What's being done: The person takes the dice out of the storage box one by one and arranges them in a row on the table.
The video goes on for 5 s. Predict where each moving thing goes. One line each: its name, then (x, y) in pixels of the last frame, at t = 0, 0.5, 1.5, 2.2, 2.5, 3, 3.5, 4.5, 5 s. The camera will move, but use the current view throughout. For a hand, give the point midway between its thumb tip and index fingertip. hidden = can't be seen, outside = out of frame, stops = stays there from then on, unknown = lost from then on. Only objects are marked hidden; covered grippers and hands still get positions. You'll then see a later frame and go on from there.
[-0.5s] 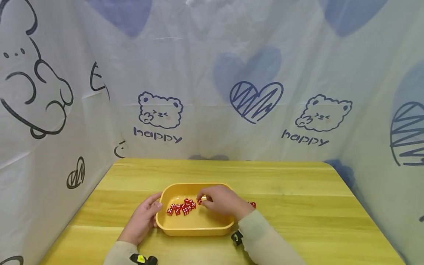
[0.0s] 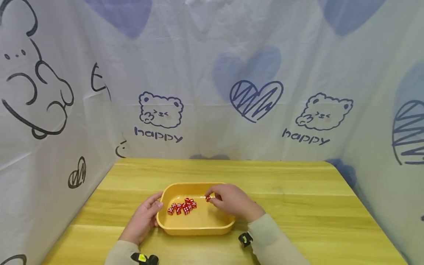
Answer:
red die with white dots: (208, 199) (222, 197) (246, 195) (257, 197) (258, 199) (258, 202) (257, 203) (256, 203) hidden
right hand: (206, 195) (219, 194) (243, 192) (253, 194) (254, 197) (254, 199) (253, 200) (252, 198) (248, 198)

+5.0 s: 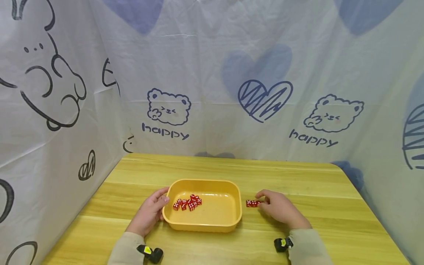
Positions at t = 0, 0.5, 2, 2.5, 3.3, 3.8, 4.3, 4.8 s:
right hand: (253, 198) (246, 196) (213, 194) (202, 196) (198, 198) (202, 204) (201, 204) (203, 197)

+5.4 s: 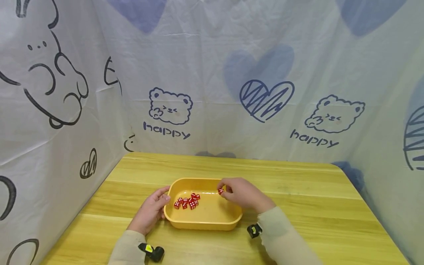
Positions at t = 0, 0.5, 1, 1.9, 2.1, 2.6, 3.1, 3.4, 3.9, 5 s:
red die with white dots: (221, 191) (242, 190) (256, 193) (268, 200) (268, 201) stops
right hand: (218, 189) (237, 188) (251, 191) (262, 198) (262, 199) (261, 200) (260, 199) (259, 198) (254, 195) (228, 193)

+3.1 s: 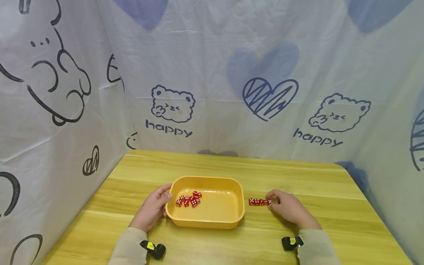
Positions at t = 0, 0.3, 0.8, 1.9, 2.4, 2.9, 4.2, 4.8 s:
red die with white dots: (194, 204) (194, 204) (194, 204) (194, 204) (194, 204) (194, 204) (194, 204) (195, 214)
right hand: (263, 198) (261, 197) (256, 194) (230, 192) (211, 194) (200, 196) (194, 201) (197, 210)

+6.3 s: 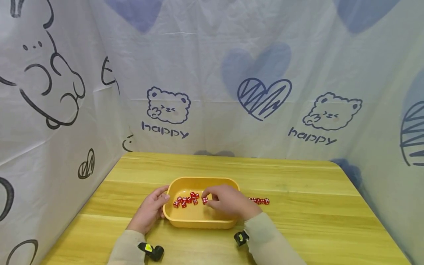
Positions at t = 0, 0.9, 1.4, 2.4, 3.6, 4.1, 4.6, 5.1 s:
red die with white dots: (205, 200) (227, 193) (244, 192) (271, 196) (271, 200) stops
right hand: (202, 198) (224, 191) (239, 189) (265, 193) (264, 198) (263, 197) (259, 195) (255, 194)

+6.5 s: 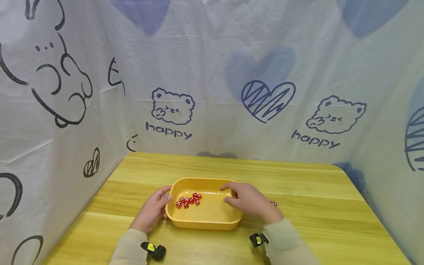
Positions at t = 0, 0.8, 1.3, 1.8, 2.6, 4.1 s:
red die with white dots: (197, 202) (197, 202) (197, 202) (198, 205) (200, 212) (202, 200)
right hand: (220, 192) (201, 193) (198, 200) (199, 202) (200, 210) (200, 197)

